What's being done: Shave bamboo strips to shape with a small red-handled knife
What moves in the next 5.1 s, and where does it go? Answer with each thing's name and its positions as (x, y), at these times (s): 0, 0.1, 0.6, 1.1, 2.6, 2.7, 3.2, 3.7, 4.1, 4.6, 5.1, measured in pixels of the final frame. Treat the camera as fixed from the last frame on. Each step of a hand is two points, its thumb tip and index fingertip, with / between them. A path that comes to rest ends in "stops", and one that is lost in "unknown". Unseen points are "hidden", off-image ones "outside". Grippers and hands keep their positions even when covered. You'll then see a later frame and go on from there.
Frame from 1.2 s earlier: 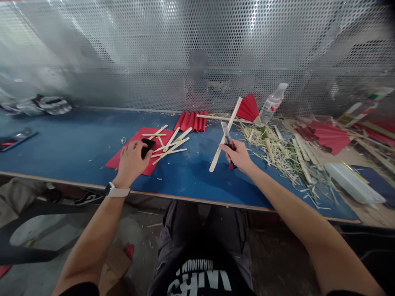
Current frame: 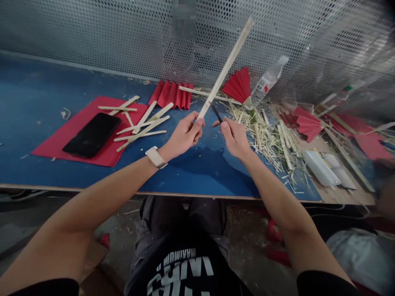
long bamboo strip: (223, 75) (228, 69) (228, 68) (224, 73) (232, 79) (230, 79) (224, 79) (223, 81) (233, 83) (231, 81) (227, 75)
red-handled knife: (220, 120) (219, 121) (214, 128) (215, 129) (216, 130) (217, 130) (216, 127) (217, 129) (217, 130) (216, 130) (214, 128)
left hand: (207, 116)/(202, 126) (207, 116)/(204, 125) (204, 116)/(201, 125) (209, 123)/(201, 129) (208, 123)/(198, 133) (208, 122)/(199, 132) (208, 120)/(199, 131) (211, 125)/(202, 132) (210, 127)/(200, 133) (208, 124)/(198, 132) (208, 121)/(199, 131)
right hand: (222, 120)/(212, 130) (219, 123)/(213, 132) (210, 129)/(215, 136) (210, 131)/(214, 136) (207, 130)/(220, 138) (206, 129)/(220, 138) (207, 127)/(216, 136) (210, 130)/(219, 136) (209, 130)/(220, 138) (206, 128)/(219, 138) (206, 127)/(213, 136)

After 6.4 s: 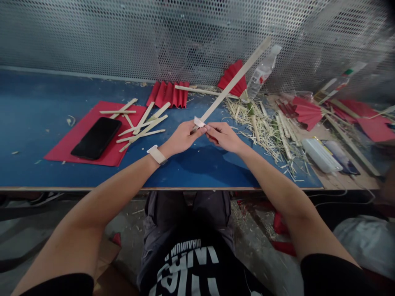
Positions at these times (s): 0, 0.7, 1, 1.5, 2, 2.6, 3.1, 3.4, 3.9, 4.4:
long bamboo strip: (232, 84) (224, 80) (219, 81) (229, 83) (234, 88) (231, 81) (230, 75) (227, 72) (221, 78) (224, 80)

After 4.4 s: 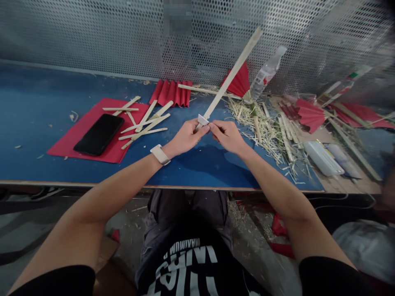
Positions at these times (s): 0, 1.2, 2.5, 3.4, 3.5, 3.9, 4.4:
long bamboo strip: (228, 80) (234, 68) (227, 72) (238, 71) (240, 65) (236, 64) (240, 69)
right hand: (206, 122)/(215, 137) (207, 119)/(208, 134) (207, 122)/(212, 135) (208, 122)/(209, 136) (207, 122)/(207, 135) (208, 121)/(211, 136) (208, 127)/(220, 139)

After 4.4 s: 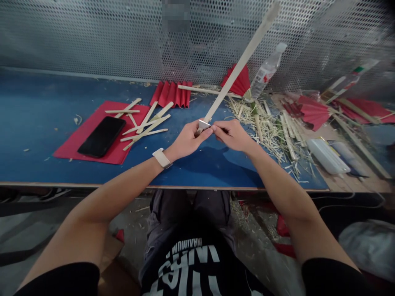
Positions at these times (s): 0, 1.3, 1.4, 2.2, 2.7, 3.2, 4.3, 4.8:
long bamboo strip: (238, 68) (274, 113) (274, 101) (239, 72) (242, 81) (241, 86) (241, 82) (240, 81)
left hand: (215, 129)/(203, 135) (208, 134)/(208, 126) (201, 126)/(207, 123) (209, 124)/(206, 128) (209, 125)/(202, 132) (214, 129)/(207, 135) stops
right hand: (208, 128)/(220, 138) (211, 128)/(205, 125) (210, 128)/(204, 123) (209, 125)/(207, 123) (205, 130)/(214, 137) (210, 134)/(219, 139) stops

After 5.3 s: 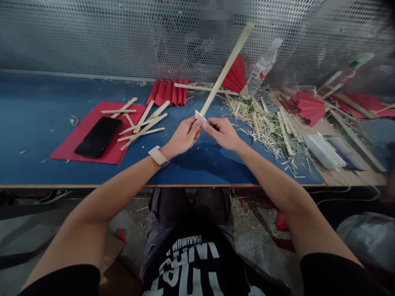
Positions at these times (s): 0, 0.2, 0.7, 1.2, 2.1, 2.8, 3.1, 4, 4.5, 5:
long bamboo strip: (224, 73) (222, 76) (217, 82) (224, 78) (223, 78) (228, 75) (231, 76) (227, 71) (229, 64) (233, 69)
left hand: (205, 117)/(198, 130) (204, 115)/(196, 130) (203, 115)/(196, 130) (206, 119)/(201, 128) (204, 114)/(195, 131) (208, 120)/(202, 130) (208, 121)/(200, 135) (206, 120)/(200, 129) (200, 117)/(201, 129) (202, 120)/(206, 124)

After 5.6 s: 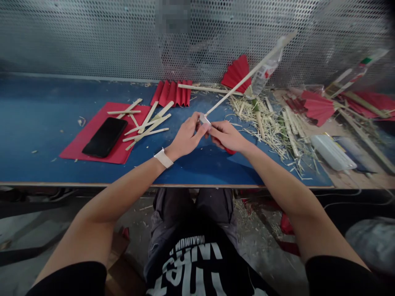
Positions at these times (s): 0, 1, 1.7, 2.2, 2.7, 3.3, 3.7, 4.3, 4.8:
long bamboo strip: (247, 77) (240, 78) (246, 88) (246, 90) (243, 91) (246, 89) (244, 92) (239, 95) (238, 96)
left hand: (209, 124)/(207, 124) (209, 124)/(208, 127) (208, 123)/(206, 124) (209, 124)/(204, 123) (210, 121)/(202, 126) (210, 125)/(204, 124) (211, 124)/(204, 128) (209, 124)/(201, 130) (210, 124)/(200, 132)
right hand: (202, 125)/(208, 138) (207, 121)/(213, 138) (206, 119)/(213, 138) (206, 118)/(215, 137) (206, 116)/(212, 136) (207, 119)/(217, 137) stops

